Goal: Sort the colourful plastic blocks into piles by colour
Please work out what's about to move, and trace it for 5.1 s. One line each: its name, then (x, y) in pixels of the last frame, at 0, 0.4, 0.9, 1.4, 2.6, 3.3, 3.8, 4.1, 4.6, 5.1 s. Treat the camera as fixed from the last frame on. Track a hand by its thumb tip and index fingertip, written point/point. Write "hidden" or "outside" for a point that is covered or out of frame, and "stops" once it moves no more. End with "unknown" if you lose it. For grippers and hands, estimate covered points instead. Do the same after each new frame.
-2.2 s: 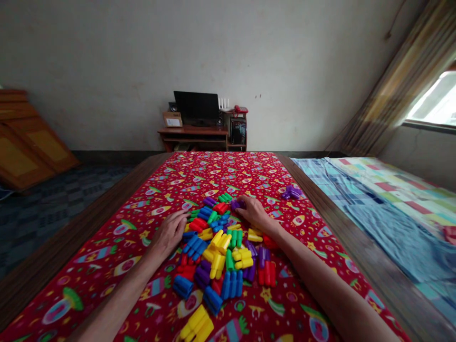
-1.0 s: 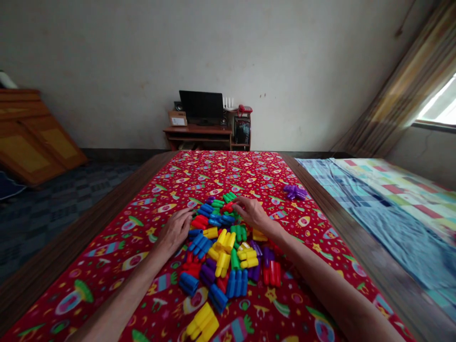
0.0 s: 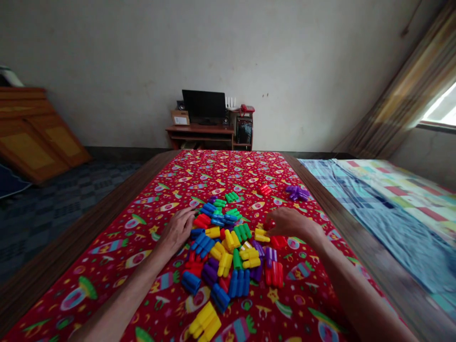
red plastic block: (278, 242) (271, 227) (268, 208) (265, 197) (265, 197) (265, 197) hidden hidden hidden hidden
red plastic block: (202, 221) (202, 221) (202, 221) (202, 221) (262, 187) (259, 180) stops
red plastic block: (194, 256) (194, 256) (194, 256) (194, 256) (193, 250) (218, 223) (263, 187) (258, 186) stops
red plastic block: (274, 275) (274, 275) (274, 275) (274, 275) (274, 275) (274, 275) (274, 275) (273, 271) (234, 225) (226, 222)
left hand: (193, 217)/(198, 214) (193, 216)/(199, 214) (194, 216)/(199, 214) (194, 215)/(199, 213) (194, 256)/(198, 239) (223, 229)/(218, 204) (250, 280)/(257, 258) (275, 301)/(282, 290) (230, 222)/(227, 219) (229, 226)/(230, 210)
right hand: (269, 231)/(268, 226) (273, 216)/(264, 216) (268, 212)/(263, 208) (255, 220)/(253, 222) (263, 189)/(262, 182) (224, 230)/(216, 213) (270, 185)/(267, 181) (268, 186)/(262, 184) (238, 228)/(238, 232) (236, 218)/(237, 225)

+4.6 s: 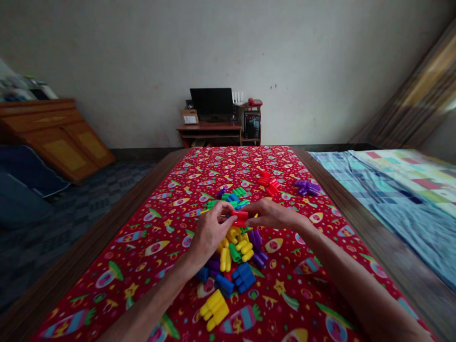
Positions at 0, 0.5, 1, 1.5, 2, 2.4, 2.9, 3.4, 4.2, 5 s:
red plastic block: (240, 219) (232, 215) (246, 198) (274, 189) (273, 189) (273, 189) (273, 189) (273, 189) hidden hidden
red plastic block: (230, 226) (230, 226) (230, 226) (230, 226) (223, 221) (218, 227) (225, 219) (229, 219) (265, 192) (264, 191)
yellow plastic block: hidden hidden hidden hidden hidden (214, 217) hidden hidden (220, 225) (218, 217)
left hand: (236, 215)/(233, 212) (236, 220)/(236, 204) (231, 219)/(238, 204) (229, 227)/(232, 222) (223, 214)/(224, 213) (222, 220)/(224, 216) (224, 214)/(224, 214) (226, 213)/(228, 210) (221, 226)/(223, 217) (223, 216)/(226, 214)
right hand: (244, 222)/(244, 225) (242, 212)/(243, 219) (249, 193)/(253, 204) (284, 187)/(282, 195) (236, 216)/(232, 213) (229, 229)/(227, 224) (226, 234)/(229, 226) (232, 214)/(229, 217) (271, 184)/(265, 182) (269, 185)/(267, 190)

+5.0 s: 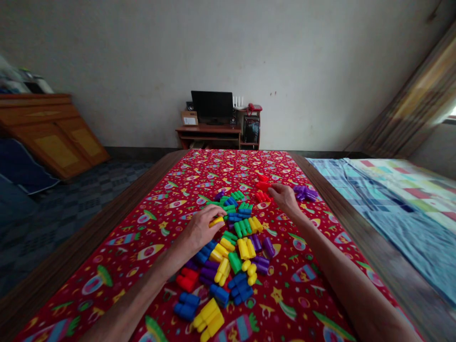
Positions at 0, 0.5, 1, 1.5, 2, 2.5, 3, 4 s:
red plastic block: (187, 279) (187, 279) (194, 272) (232, 226) (272, 189) hidden hidden hidden
red plastic block: hidden hidden hidden hidden hidden (228, 277) (234, 261) (273, 189)
yellow plastic block: (217, 221) (203, 219) stops
left hand: (221, 220)/(225, 218) (205, 215)/(209, 212) (192, 272)/(201, 264) (226, 225)/(226, 221) (230, 295)/(243, 273) (226, 244)/(226, 245) (226, 269)/(237, 257) (207, 219)/(210, 209)
right hand: (268, 190)/(266, 195) (256, 199)/(251, 204) (232, 236)/(228, 241) (237, 222)/(233, 226) (279, 188)/(273, 184) (263, 192)/(256, 191) (255, 202)/(246, 201) (273, 190)/(270, 189)

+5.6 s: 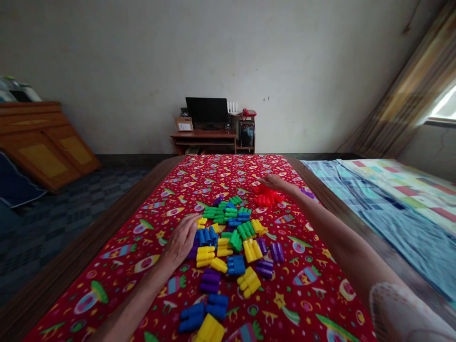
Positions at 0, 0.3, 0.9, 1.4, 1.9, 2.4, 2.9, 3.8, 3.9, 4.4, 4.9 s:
purple plastic block: (277, 252) (277, 252) (276, 255) (296, 198) (298, 196) (297, 197) hidden hidden hidden hidden hidden
purple plastic block: (262, 246) (262, 246) (262, 246) (262, 246) (262, 246) (263, 250) (306, 205) (305, 199) (305, 199) hidden hidden
purple plastic block: (264, 269) (264, 269) (264, 269) (264, 269) (264, 269) (264, 269) (264, 269) (264, 269) (264, 269) (268, 269) (306, 198)
right hand: (257, 178)/(265, 188) (253, 191)/(255, 199) (273, 253)/(266, 239) (295, 203)/(291, 197) (298, 200)/(295, 197) (258, 259)/(252, 250) (301, 213)/(296, 203) (304, 208)/(301, 208) (298, 210)/(294, 211) (271, 276)/(263, 262) (305, 198)/(309, 201)

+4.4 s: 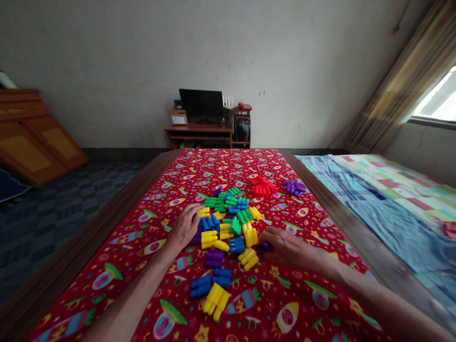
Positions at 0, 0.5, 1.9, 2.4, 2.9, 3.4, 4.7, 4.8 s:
purple plastic block: (265, 248) (298, 188) (298, 190) hidden hidden hidden hidden hidden
purple plastic block: (214, 258) (214, 258) (217, 272) (296, 185) (295, 186) hidden hidden hidden
purple plastic block: (197, 237) (197, 237) (197, 237) (196, 237) (205, 223) (250, 194) (292, 185) hidden
left hand: (199, 214)/(205, 209) (199, 213)/(205, 209) (193, 214)/(196, 215) (196, 246)/(202, 230) (205, 232)/(210, 216) (223, 221)/(227, 219) (236, 202)/(230, 200) (243, 205)/(236, 203)
right hand: (267, 253)/(260, 242) (297, 188)/(301, 191) (218, 277)/(213, 266) (295, 187)/(295, 184) (249, 208)/(243, 204) (253, 199)/(247, 192) (293, 174)/(288, 174) (253, 199)/(246, 195)

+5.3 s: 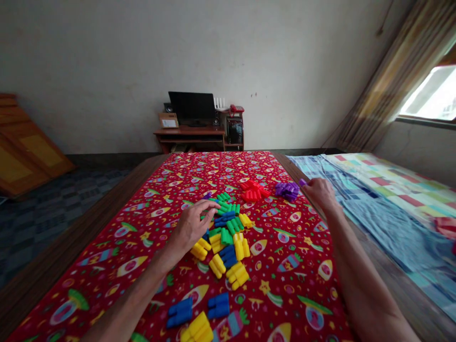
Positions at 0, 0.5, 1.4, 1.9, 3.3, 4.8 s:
purple plastic block: (303, 183) (292, 190) hidden hidden hidden hidden
purple plastic block: (207, 197) (207, 197) (224, 202) (279, 179) (286, 190) (286, 190)
left hand: (215, 209)/(219, 210) (195, 203)/(199, 203) (223, 198)/(225, 189) (230, 197)/(233, 195) (203, 199)/(209, 200) (188, 220)/(195, 210)
right hand: (303, 184)/(304, 189) (305, 194)/(302, 196) (240, 207)/(235, 191) (273, 180)/(274, 175) (224, 220)/(213, 214) (212, 246)/(209, 239)

